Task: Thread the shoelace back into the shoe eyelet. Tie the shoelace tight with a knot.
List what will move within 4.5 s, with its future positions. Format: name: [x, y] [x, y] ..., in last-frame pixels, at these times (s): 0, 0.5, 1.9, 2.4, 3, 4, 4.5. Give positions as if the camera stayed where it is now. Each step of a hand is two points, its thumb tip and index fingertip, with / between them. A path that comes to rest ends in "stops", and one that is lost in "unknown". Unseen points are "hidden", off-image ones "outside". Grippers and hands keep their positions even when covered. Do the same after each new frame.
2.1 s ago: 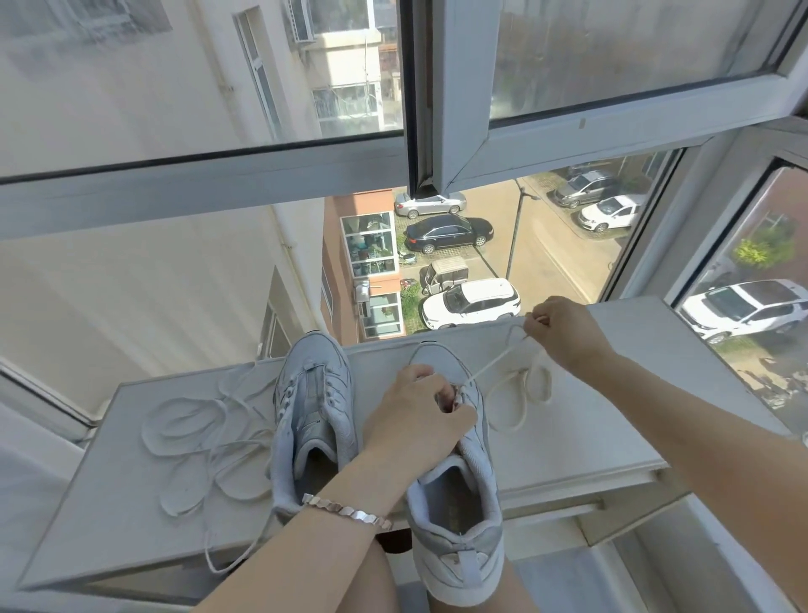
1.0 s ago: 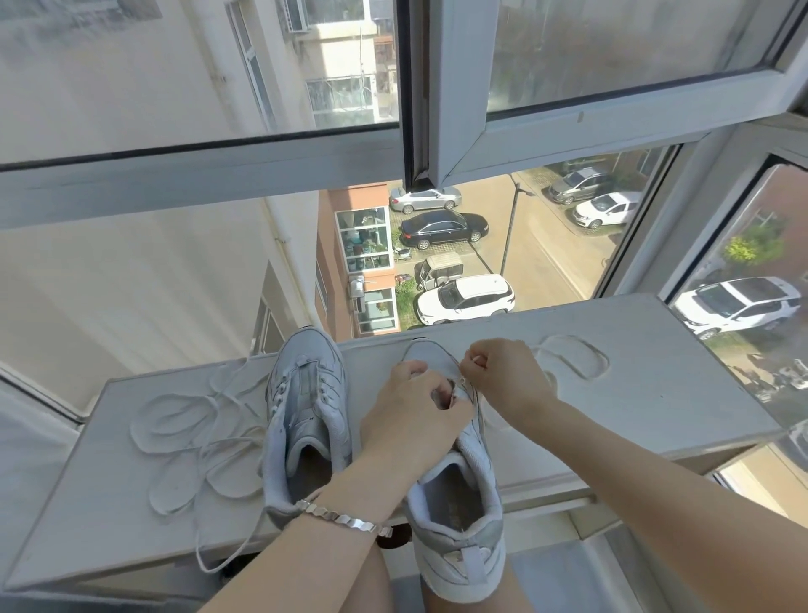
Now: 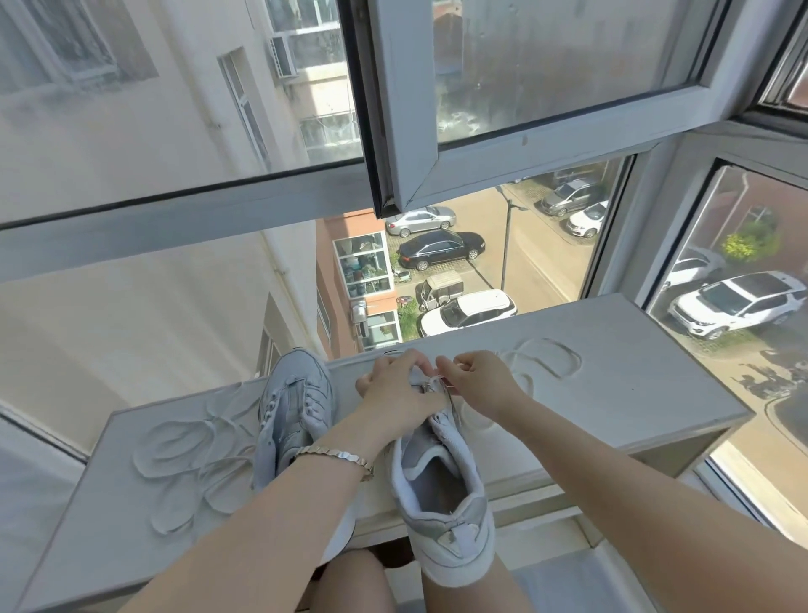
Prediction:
white sneaker: [436, 468] [436, 472] [415, 443] [403, 426] stops
white shoelace: [528, 367] [528, 365] [489, 386] [493, 386] [223, 392] outside hidden
left hand: [438, 391]/[439, 371] [445, 394]/[437, 376] [400, 371]/[406, 363] [432, 388]/[424, 340] [163, 351]/[225, 352] outside outside
right hand: [436, 360]/[470, 378] [436, 350]/[451, 369] [509, 401]/[513, 397] [502, 381]/[485, 377] [261, 403]/[239, 404] outside [77, 610]/outside

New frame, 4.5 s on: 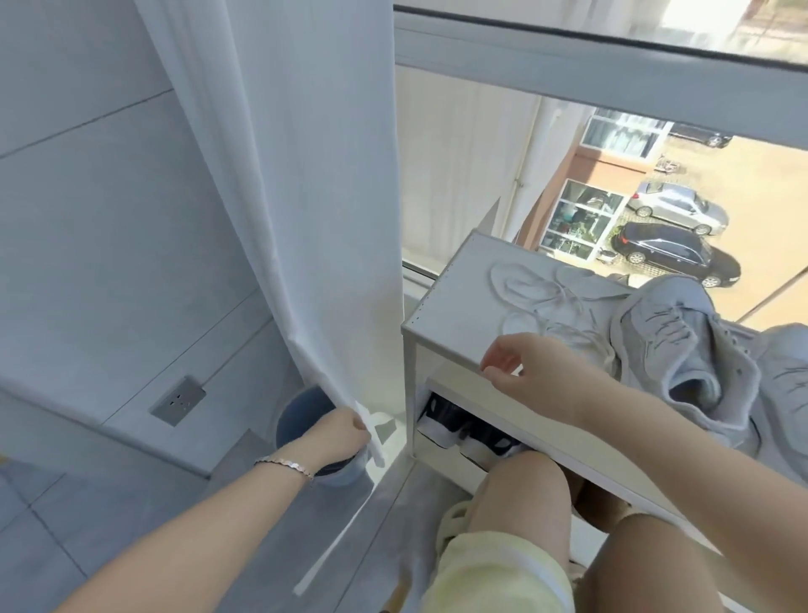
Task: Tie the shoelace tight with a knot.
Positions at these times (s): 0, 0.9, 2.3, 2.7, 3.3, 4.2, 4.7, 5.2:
white sneaker: [783, 398] [783, 398] [783, 398] [783, 398] outside outside stops
white sneaker: [688, 367] [688, 367] [688, 367] [688, 367] [688, 367] [696, 385] [694, 420] [693, 420]
white shoelace: [537, 298] [577, 339] outside outside outside outside outside outside
left hand: [364, 432]/[360, 441] [565, 337]/[558, 349] outside [738, 274]/[683, 299] outside [725, 345]/[706, 340] [723, 333]/[719, 318] [725, 329]/[729, 338]
right hand: [486, 361]/[476, 367] [727, 381]/[707, 374] outside outside outside outside outside/[783, 378] [790, 326]/[785, 363]

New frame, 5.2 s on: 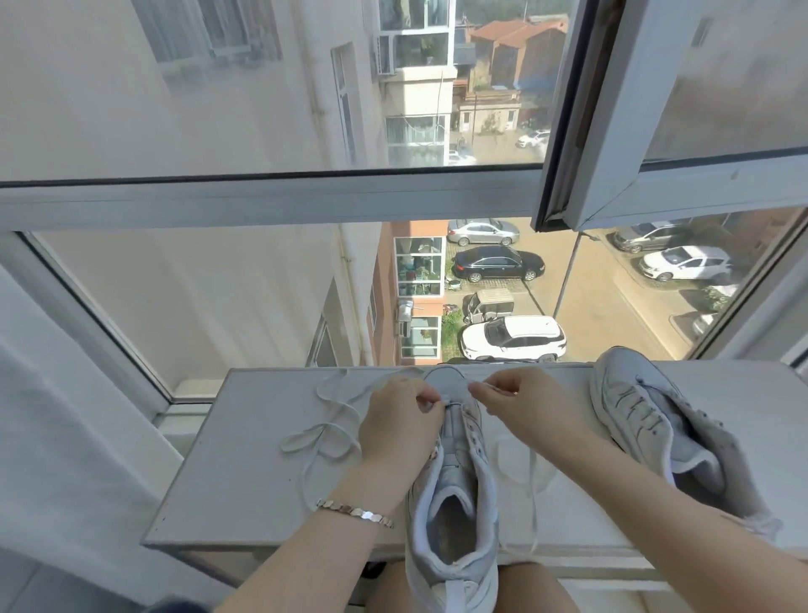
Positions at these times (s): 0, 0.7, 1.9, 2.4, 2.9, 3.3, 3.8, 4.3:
white shoelace: [526, 474] [524, 482] [525, 481] [523, 477] [517, 501] [521, 512] [525, 512] [517, 499]
left hand: [440, 393]/[446, 399] [435, 386]/[442, 394] [434, 388]/[441, 400] [433, 388]/[442, 400] [433, 389]/[441, 407] [426, 396]/[438, 411] [432, 412]/[421, 392] [433, 400]/[431, 406]
right hand: [470, 377]/[486, 404] [472, 387]/[496, 401] [476, 388]/[474, 401] [454, 388]/[454, 392] [452, 396]/[452, 401] [443, 396]/[441, 408] [461, 392]/[439, 389] [440, 399]/[443, 390]

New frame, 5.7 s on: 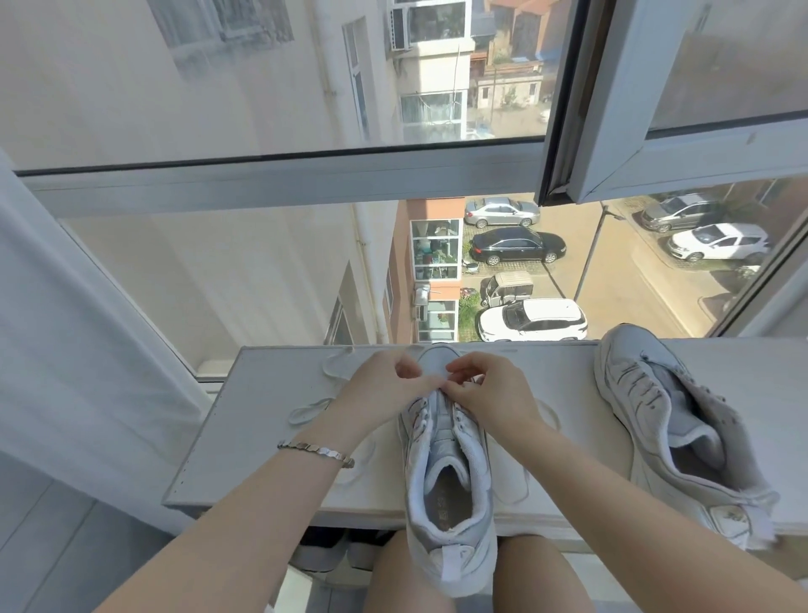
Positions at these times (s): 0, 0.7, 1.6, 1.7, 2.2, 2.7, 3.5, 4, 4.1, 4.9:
white sneaker: [448, 470] [442, 466] [472, 465] stops
white shoelace: [509, 468] [382, 338] [480, 348] [471, 352] [510, 368] [490, 352] [534, 408] [508, 417] [510, 412] [524, 413]
left hand: [441, 371]/[425, 374] [262, 229]/[273, 252] [366, 313]/[364, 344] [365, 325]/[365, 342] [499, 347]/[474, 398] [361, 359]/[351, 386] [502, 364]/[486, 335] [492, 391]/[511, 368] [491, 400]/[524, 375] [515, 392]/[520, 381]
right hand: [446, 377]/[445, 366] [448, 373]/[447, 368] [567, 343]/[588, 382] [569, 335]/[587, 375] [508, 369]/[526, 402] [658, 266]/[677, 330] [515, 360]/[503, 357] [511, 371]/[501, 376] [513, 372]/[505, 377] [522, 361]/[510, 362]

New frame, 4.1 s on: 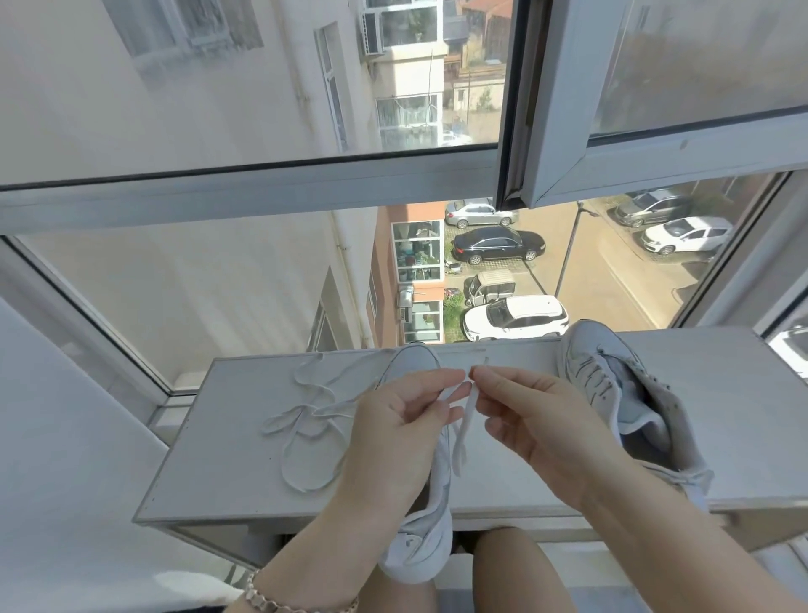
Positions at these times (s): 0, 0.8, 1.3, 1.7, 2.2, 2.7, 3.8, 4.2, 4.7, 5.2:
white sneaker: [429, 480] [429, 480] [429, 480] [429, 480] [429, 480] [429, 480] [407, 461] [405, 454] stops
white shoelace: [465, 411] [477, 412] [468, 381] [448, 287] [408, 333] [401, 338] [414, 255] [418, 254] [454, 202] [445, 263]
left hand: [448, 400]/[475, 376] [470, 392]/[473, 381] [471, 370]/[496, 386] [427, 340]/[450, 372] [412, 284]/[431, 302] [409, 287]/[430, 299] [422, 385]/[353, 370] [415, 287]/[390, 251] [461, 231]/[482, 239] [416, 311]/[434, 325]
right hand: [468, 372]/[460, 378] [476, 362]/[463, 363] [467, 321]/[461, 330] [473, 180]/[466, 188] [412, 322]/[402, 325] [400, 309]/[402, 333] [433, 124]/[420, 143] [418, 184]/[412, 211] [452, 128]/[441, 166] [492, 181]/[478, 204]

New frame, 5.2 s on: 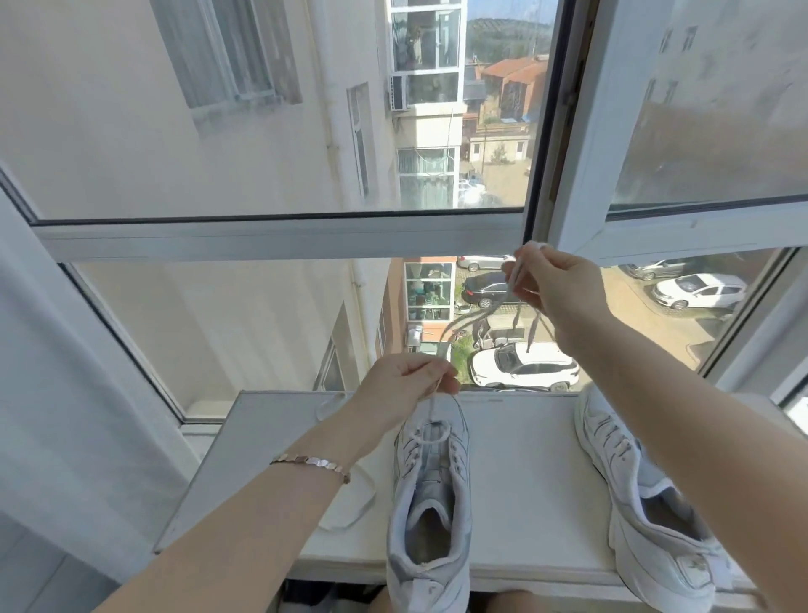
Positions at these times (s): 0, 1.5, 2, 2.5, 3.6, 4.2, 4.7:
white sneaker: [431, 503] [442, 508] [452, 499] [450, 506] [450, 503] [451, 503] [472, 509]
white shoelace: [473, 319] [461, 361] [454, 356] [455, 383] [512, 483] [502, 431] [525, 372]
left hand: [444, 362]/[462, 376] [462, 412]/[473, 412] [436, 397]/[436, 411] [424, 372]/[441, 383] [451, 410]/[457, 411] [450, 411]/[456, 416] [499, 401]/[512, 411]
right hand: [519, 247]/[506, 268] [457, 314]/[443, 318] [462, 317]/[449, 320] [486, 310]/[475, 329] [452, 422]/[482, 425] [495, 421]/[509, 439] [552, 367]/[530, 377]

